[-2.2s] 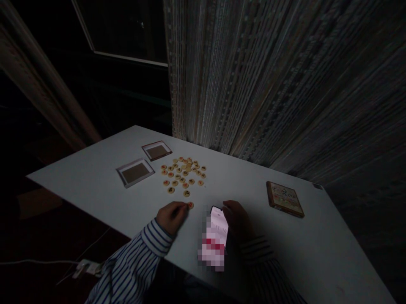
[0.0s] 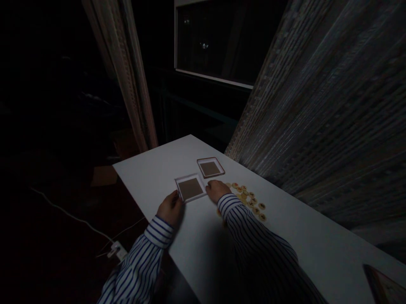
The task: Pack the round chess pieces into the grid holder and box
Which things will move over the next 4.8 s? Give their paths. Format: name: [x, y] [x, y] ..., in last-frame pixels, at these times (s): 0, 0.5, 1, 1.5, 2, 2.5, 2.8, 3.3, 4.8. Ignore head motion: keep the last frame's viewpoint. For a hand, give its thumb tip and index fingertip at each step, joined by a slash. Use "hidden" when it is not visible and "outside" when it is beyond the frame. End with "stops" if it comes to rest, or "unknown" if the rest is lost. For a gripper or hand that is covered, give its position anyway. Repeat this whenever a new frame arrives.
shallow white box tray with brown bottom: [190, 187] [190, 187] [192, 181] [208, 184] [237, 194] [270, 211] [289, 225] [317, 245] [306, 254]
left hand: [181, 198]/[179, 191] [180, 199]/[178, 190] [177, 194]/[174, 188] [190, 198]/[186, 190] [217, 207]/[213, 196] [247, 223]/[242, 209] [262, 231]/[260, 217] [286, 247]/[285, 233] [279, 257]/[283, 251]
right hand: [207, 187]/[208, 191] [206, 189]/[205, 192] [209, 191]/[206, 191] [225, 199]/[222, 196] [254, 215]/[250, 211] [291, 239]/[285, 231] [312, 258]/[302, 246] [343, 288]/[327, 264] [329, 290]/[314, 273]

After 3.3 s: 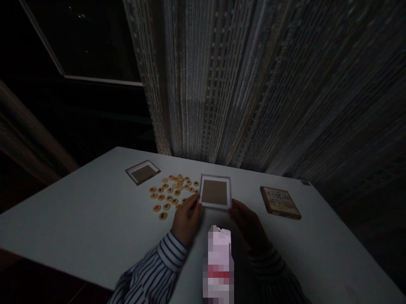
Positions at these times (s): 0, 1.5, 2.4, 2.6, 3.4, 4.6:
shallow white box tray with brown bottom: [215, 192] [221, 202] [222, 203] [222, 203] [220, 198] [220, 198]
left hand: [199, 205]/[200, 196] [207, 215]/[211, 209] [207, 214]/[210, 208] [206, 214]/[210, 207] [197, 197]/[198, 196] [177, 206]/[180, 201]
right hand: [231, 209]/[227, 200] [235, 216]/[231, 211] [235, 218]/[234, 211] [235, 218]/[234, 211] [240, 213]/[239, 209] [194, 204]/[192, 200]

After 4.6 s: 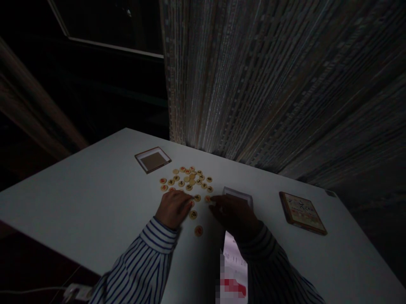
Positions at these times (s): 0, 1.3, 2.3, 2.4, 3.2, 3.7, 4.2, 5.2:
round wooden chess piece with red character: hidden [192, 202] [196, 197] [199, 197] [240, 183] [255, 187] [254, 191] [254, 208]
left hand: [191, 203]/[193, 198] [191, 203]/[194, 197] [199, 200]/[198, 190] [202, 200]/[200, 191] [246, 182]/[238, 178] [259, 186]/[260, 186] [257, 189]/[253, 187] [233, 189]/[231, 186]
right hand: [212, 206]/[209, 201] [207, 206]/[204, 200] [213, 206]/[210, 199] [216, 206]/[212, 199] [251, 200]/[246, 192] [257, 191]/[252, 187] [256, 196]/[251, 190] [254, 213]/[251, 212]

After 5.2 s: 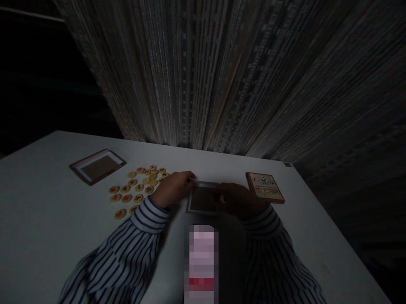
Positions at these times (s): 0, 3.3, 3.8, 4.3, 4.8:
round wooden chess piece with red character: [216, 197] [215, 213] stops
right hand: [217, 202]/[214, 202] [223, 199]/[217, 199] [224, 182]/[221, 183] [217, 186]/[214, 188] [200, 192]/[197, 191]

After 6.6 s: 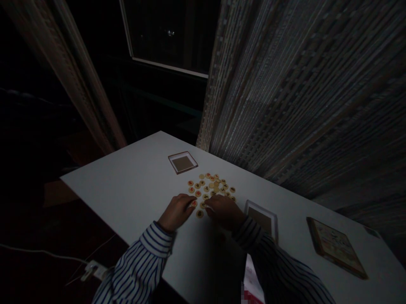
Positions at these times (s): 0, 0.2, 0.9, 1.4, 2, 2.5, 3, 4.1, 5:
round wooden chess piece with red character: [193, 203] [193, 204] [199, 203] [218, 207] [248, 209] [266, 210] [274, 209] [275, 220] [268, 232]
left hand: [194, 206]/[198, 200] [195, 206]/[197, 199] [200, 208]/[202, 198] [219, 213]/[221, 202] [248, 215]/[251, 204] [268, 213]/[268, 207] [276, 210]/[274, 206] [262, 201]/[263, 199] [254, 202]/[253, 199]
right hand: [208, 209]/[207, 207] [209, 209]/[207, 206] [218, 207]/[213, 202] [231, 211]/[224, 206] [256, 212]/[248, 208] [272, 212]/[267, 208] [279, 217]/[274, 209] [275, 224]/[271, 222] [269, 234]/[265, 236]

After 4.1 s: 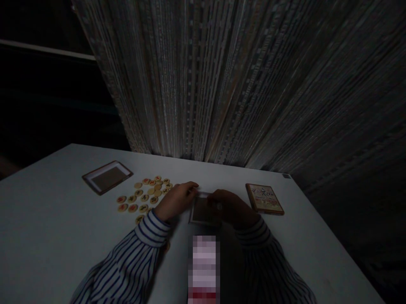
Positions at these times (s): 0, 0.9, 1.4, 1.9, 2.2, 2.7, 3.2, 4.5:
round wooden chess piece with red character: [212, 203] [210, 216] [210, 216] [210, 217] [210, 219] stops
left hand: [196, 190]/[200, 187] [192, 194]/[194, 190] [191, 194]/[193, 190] [192, 194]/[193, 190] [190, 196]/[194, 194] [190, 203]/[189, 210] [191, 205]/[192, 205] [188, 199]/[186, 203]
right hand: [211, 207]/[208, 207] [210, 218]/[208, 221] [208, 220]/[206, 219] [209, 220]/[207, 219] [210, 220]/[206, 220] [210, 219]/[207, 220] [210, 217]/[209, 218] [220, 196]/[220, 197]

